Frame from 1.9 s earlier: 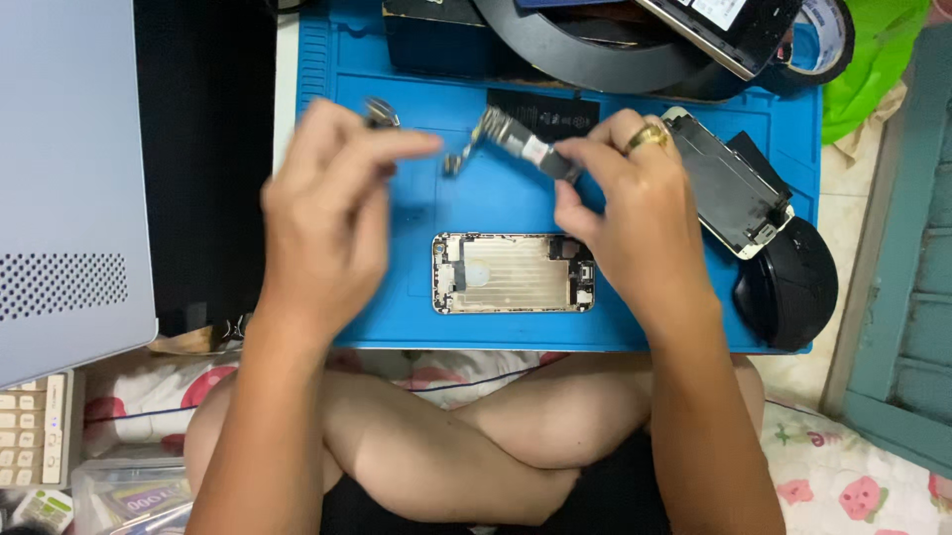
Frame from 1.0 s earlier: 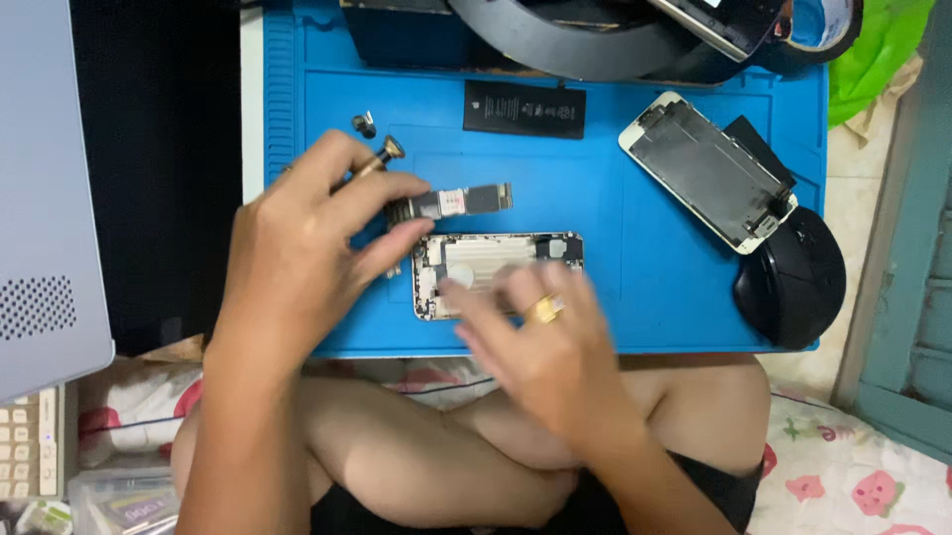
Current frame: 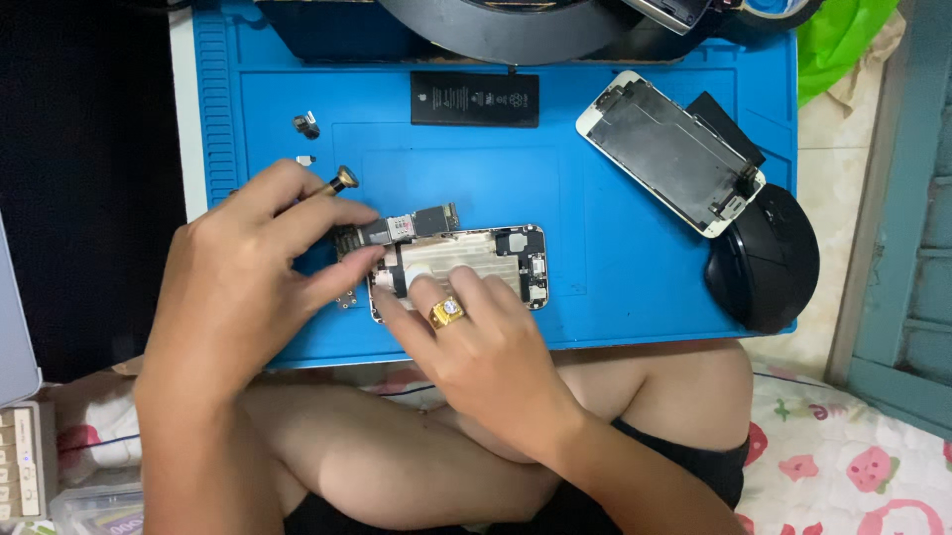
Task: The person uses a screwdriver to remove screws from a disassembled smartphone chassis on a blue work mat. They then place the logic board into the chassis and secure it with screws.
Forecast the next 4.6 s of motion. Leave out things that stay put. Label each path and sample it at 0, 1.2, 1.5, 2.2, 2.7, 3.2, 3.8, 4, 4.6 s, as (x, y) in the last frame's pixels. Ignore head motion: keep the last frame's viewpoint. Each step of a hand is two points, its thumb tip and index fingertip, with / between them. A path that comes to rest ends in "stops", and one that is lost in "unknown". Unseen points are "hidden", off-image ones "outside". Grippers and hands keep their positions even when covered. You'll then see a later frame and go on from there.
phone logic board: (393, 229) (440, 251) (448, 249) (452, 249) (443, 248) stops
gold precision screwdriver: (326, 190) (372, 220) (381, 223) (383, 224) (185, 170) (219, 151) (280, 185) (352, 211) (361, 214)
left hand: (372, 246)/(368, 214) (414, 269)/(418, 237) (420, 266)/(416, 260) (421, 266)/(435, 246) (146, 138)/outside (232, 135)/(171, 70) (286, 167)/(200, 117) (356, 188)/(282, 146) (374, 195)/(304, 148)
right hand: (416, 301)/(380, 290) (411, 317)/(406, 290) (412, 318)/(405, 291) (433, 300)/(417, 285) (438, 301)/(431, 274) (437, 296)/(429, 275) (453, 254)/(455, 237) (447, 261)/(455, 244) (450, 255)/(460, 263)

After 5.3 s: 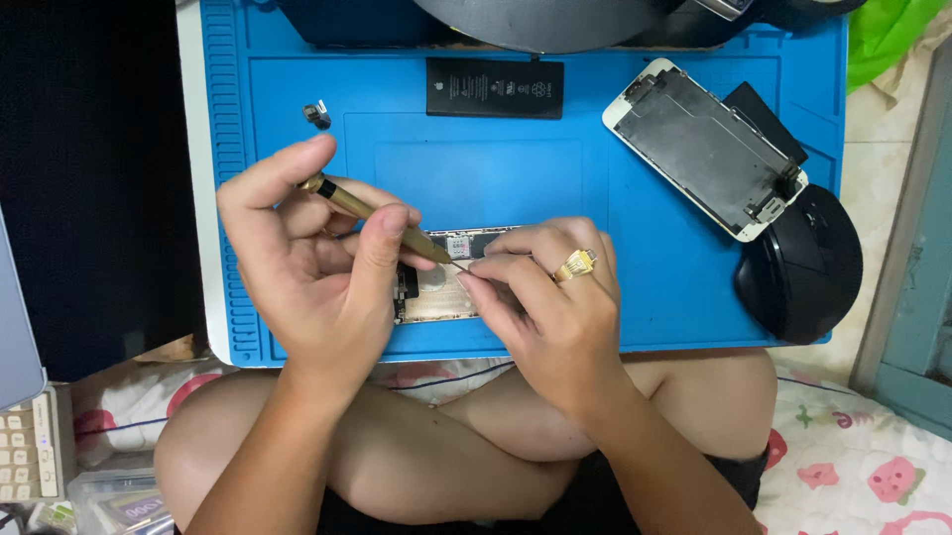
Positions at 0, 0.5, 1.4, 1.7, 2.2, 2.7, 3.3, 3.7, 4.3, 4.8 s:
phone logic board: (455, 245) (455, 245) (455, 245) hidden hidden hidden hidden hidden hidden (481, 235)
gold precision screwdriver: (379, 221) (415, 211) hidden hidden hidden hidden hidden hidden hidden (341, 206)
open metal smartphone chassis: (464, 276) (464, 276) (464, 276) (464, 276) (464, 276) (464, 276) (464, 276) (464, 276) (464, 276) (482, 265)
left hand: (394, 205)/(319, 150) (436, 209)/(378, 163) (476, 214)/(440, 178) (503, 222)/(498, 199) (498, 213)/(507, 200) (516, 228)/(518, 192) (500, 224)/(521, 196) (499, 229)/(518, 203) (490, 224)/(514, 201) (334, 207)/(301, 170)
right hand: (464, 260)/(477, 271) (473, 267)/(506, 231) (494, 250)/(500, 234) (492, 245)/(503, 236) (489, 249)/(498, 231) (490, 242)/(503, 236) (490, 244)/(500, 237) (489, 243)/(501, 235) (489, 256)/(499, 224) (482, 317)/(495, 213)

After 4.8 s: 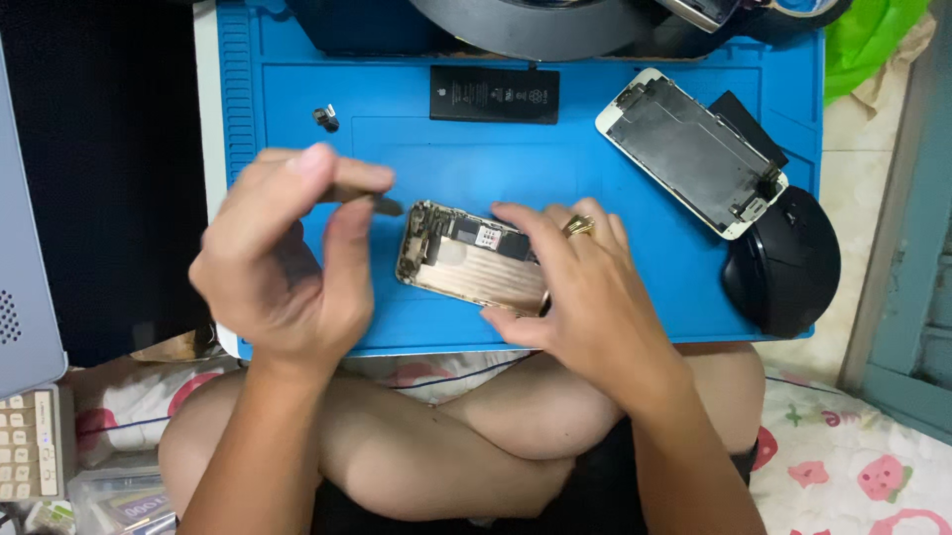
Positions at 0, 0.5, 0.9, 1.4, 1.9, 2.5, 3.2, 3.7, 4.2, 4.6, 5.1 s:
phone logic board: (482, 235) (522, 204) (472, 208) (484, 219) (492, 230) (488, 230) (481, 228) (497, 207) (527, 183) (526, 187) (514, 195)
gold precision screwdriver: (357, 198) (389, 235) (373, 237) (385, 169) (393, 186) (391, 179) (376, 253) (356, 226) (435, 231) (437, 248) (444, 261)
open metal smartphone chassis: (483, 262) (484, 215) (436, 219) (446, 230) (452, 238) (449, 238) (440, 236) (459, 218) (492, 190) (490, 193) (483, 199)
left hand: (350, 199)/(323, 162) (467, 230)/(438, 226) (420, 208)/(410, 184) (431, 219)/(420, 214) (440, 237)/(408, 270) (437, 231)/(425, 232) (427, 226)/(420, 202) (419, 216)/(372, 172) (499, 255)/(512, 251) (497, 270)/(513, 256) (482, 260)/(510, 263)
right hand: (483, 312)/(496, 212) (483, 288)/(533, 194) (518, 258)/(485, 223) (504, 264)/(490, 242) (513, 264)/(487, 247) (512, 273)/(484, 252) (500, 279)/(479, 261) (508, 281)/(487, 242) (519, 271)/(529, 217) (519, 273)/(530, 218) (520, 281)/(526, 223)

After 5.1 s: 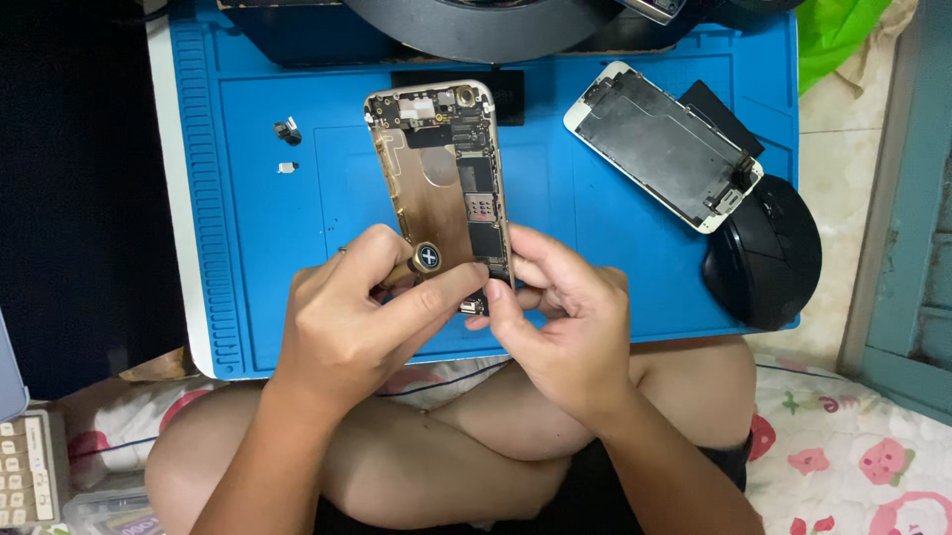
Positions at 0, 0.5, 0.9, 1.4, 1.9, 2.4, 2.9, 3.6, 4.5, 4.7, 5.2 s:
phone logic board: (478, 198) (482, 205) (495, 209) (490, 217) (487, 221) (483, 225) (489, 230) (495, 228) (482, 238) (484, 243) (482, 251)
gold precision screwdriver: (409, 269) (414, 294) (434, 307) (425, 325) (428, 335) (427, 339) (423, 350) (424, 358) (424, 349) (424, 357) (420, 366)
open metal smartphone chassis: (445, 204) (447, 211) (458, 215) (453, 221) (450, 222) (446, 227) (449, 231) (454, 228) (441, 238) (441, 243) (441, 249)
left hand: (449, 265)/(476, 267) (457, 275)/(472, 283) (473, 287)/(475, 296) (469, 310)/(481, 297) (485, 303)/(469, 311) (486, 319)/(471, 311) (489, 338)/(482, 310) (487, 332)/(491, 304) (475, 316)/(483, 314) (475, 311)/(479, 322) (477, 320)/(477, 332)
right hand: (488, 285)/(492, 226) (490, 296)/(494, 232) (500, 301)/(508, 235) (500, 309)/(504, 244) (501, 315)/(512, 249) (496, 315)/(499, 249) (505, 323)/(511, 258) (511, 321)/(514, 254) (501, 333)/(513, 265) (502, 335)/(509, 271) (500, 342)/(503, 276)

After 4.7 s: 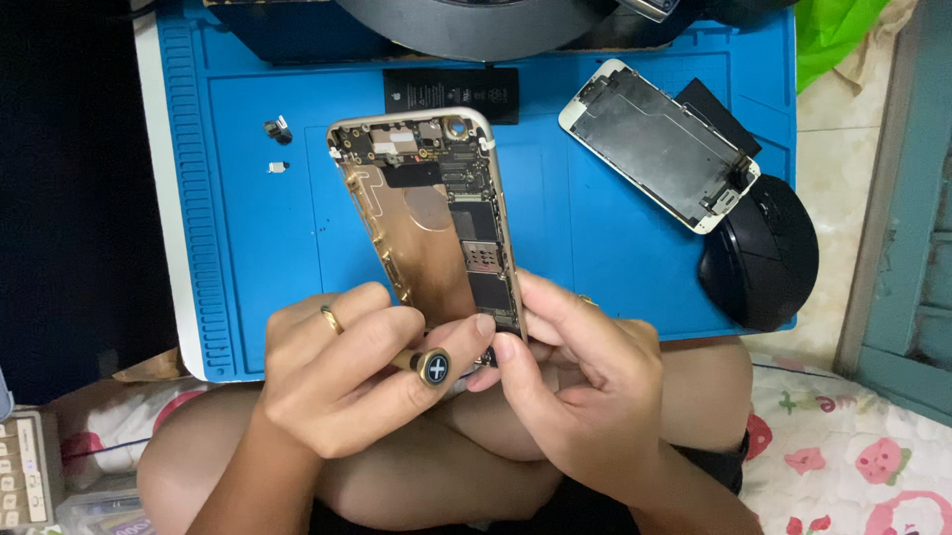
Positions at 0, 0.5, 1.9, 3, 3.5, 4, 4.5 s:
phone logic board: (479, 245) (477, 253) (481, 258) (484, 251) (480, 259) stops
gold precision screwdriver: (418, 361) (414, 370) (416, 364) (411, 360) (405, 369) (402, 390) (409, 387)
open metal smartphone chassis: (436, 245) (435, 252) (438, 256) (439, 248) (435, 256) stops
left hand: (470, 314)/(474, 326) (472, 323)/(472, 336) (462, 334)/(469, 339) (446, 348)/(480, 320) (461, 334)/(474, 331) (461, 347)/(478, 347) (465, 339)/(473, 346)
right hand: (497, 339)/(505, 273) (495, 345)/(499, 279) (501, 348)/(515, 283) (497, 344)/(498, 277) (494, 347)/(492, 286) (496, 362)/(502, 297) (498, 355)/(495, 291)

